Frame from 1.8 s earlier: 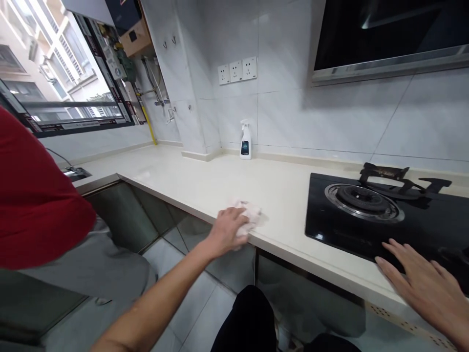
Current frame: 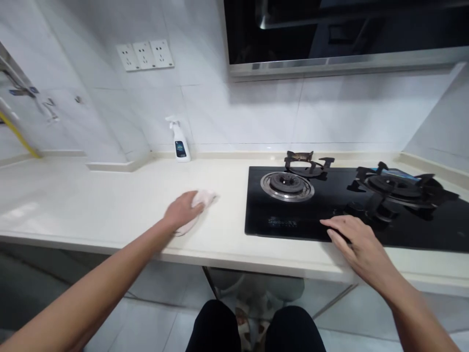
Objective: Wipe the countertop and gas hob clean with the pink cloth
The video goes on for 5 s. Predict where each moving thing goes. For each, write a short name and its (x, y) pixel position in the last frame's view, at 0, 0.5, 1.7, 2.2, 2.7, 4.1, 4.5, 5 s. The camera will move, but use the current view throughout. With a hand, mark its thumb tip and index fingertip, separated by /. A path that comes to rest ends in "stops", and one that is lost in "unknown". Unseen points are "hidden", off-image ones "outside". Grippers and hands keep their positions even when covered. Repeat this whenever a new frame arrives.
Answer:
pink cloth: (196, 206) (234, 182) (251, 236) (245, 185) (252, 172) (261, 196) (303, 217) (286, 233)
left hand: (203, 203)/(197, 193) (235, 174)/(234, 171) (250, 253)/(256, 245) (250, 181)/(247, 174) (255, 170)/(251, 166) (269, 198)/(265, 191) (338, 232)/(328, 225) (304, 248)/(301, 237)
right hand: (330, 234)/(318, 228) (319, 245)/(313, 234) (322, 242)/(315, 235) (321, 251)/(315, 236) (322, 252)/(315, 238) (322, 235)/(314, 233) (353, 223)/(339, 217) (350, 225)/(339, 222)

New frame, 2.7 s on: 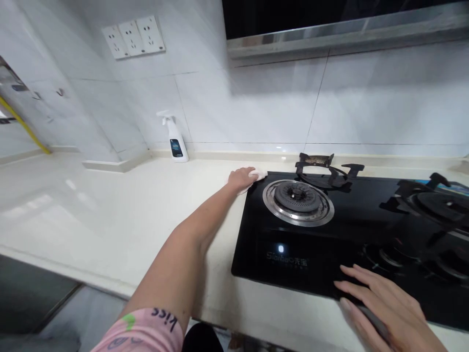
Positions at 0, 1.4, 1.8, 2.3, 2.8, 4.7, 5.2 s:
pink cloth: (254, 177) (261, 214) (316, 254) (290, 279) (157, 245) (225, 256) (119, 262)
left hand: (257, 176)/(254, 169) (271, 218)/(267, 206) (374, 292)/(355, 270) (316, 313)/(312, 287) (163, 249)/(167, 229) (234, 258)/(238, 239) (130, 256)/(139, 241)
right hand: (344, 313)/(334, 287) (346, 293)/(333, 281) (406, 287)/(374, 261) (396, 283)/(372, 265) (372, 285)/(363, 268) unknown

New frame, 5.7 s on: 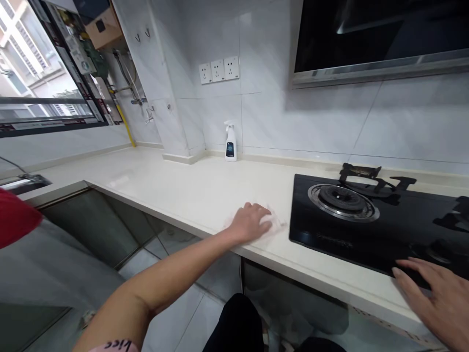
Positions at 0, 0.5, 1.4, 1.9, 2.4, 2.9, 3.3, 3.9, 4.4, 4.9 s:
pink cloth: (262, 222) (262, 199) (276, 225) (279, 215) (288, 210) (297, 206) (299, 203) (300, 233) (389, 261) outside
left hand: (267, 223)/(267, 215) (269, 195)/(267, 191) (287, 226)/(285, 220) (291, 193)/(295, 201) unknown

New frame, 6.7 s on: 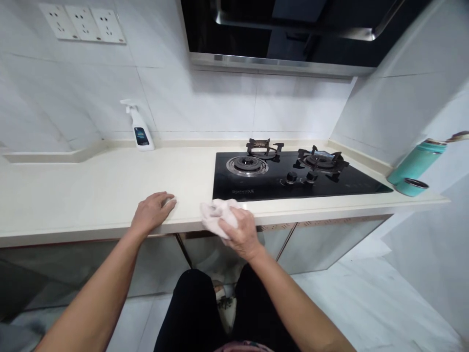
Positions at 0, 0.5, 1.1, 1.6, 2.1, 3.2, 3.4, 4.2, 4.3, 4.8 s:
pink cloth: (221, 217) (289, 209) (360, 201) (304, 204) (214, 213) (202, 204) (204, 204) (201, 219) (194, 219) (54, 234)
left hand: (173, 200)/(173, 199) (173, 199)/(172, 199) (174, 199)/(172, 198) (176, 200)/(177, 199) (173, 196)/(178, 197) (202, 190)/(202, 184) (228, 192)/(222, 185) (206, 246)/(207, 218) (194, 246)/(198, 220) (71, 257)/(71, 228)

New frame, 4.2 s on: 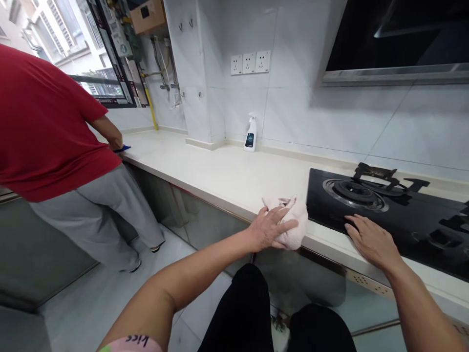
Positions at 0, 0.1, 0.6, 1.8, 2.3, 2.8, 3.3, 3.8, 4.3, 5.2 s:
pink cloth: (287, 221) (280, 218) (199, 186) (212, 196) (185, 188) (245, 209) (324, 233) (310, 225) (345, 239) outside
left hand: (285, 249)/(293, 224) (273, 241)/(283, 220) (201, 203)/(206, 186) (215, 196)/(212, 191) (190, 181)/(192, 183) (264, 216)/(262, 213) (358, 265)/(348, 247) (281, 200)/(285, 192) (273, 197)/(271, 195) (274, 197)/(272, 195)

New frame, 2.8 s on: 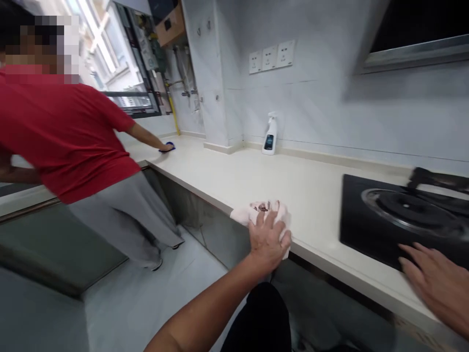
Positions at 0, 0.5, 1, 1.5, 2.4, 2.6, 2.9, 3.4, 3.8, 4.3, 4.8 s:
pink cloth: (262, 221) (366, 262) (347, 252) (402, 277) outside outside outside outside outside outside outside
left hand: (285, 231)/(282, 228) (425, 320)/(406, 289) (307, 216)/(313, 207) (296, 208)/(293, 205) (297, 209)/(294, 205) (298, 209)/(294, 205) (298, 209)/(293, 206) stops
right hand: (400, 264)/(395, 250) (453, 265)/(422, 251) (317, 253)/(320, 235) (395, 296)/(397, 277) outside outside outside unknown

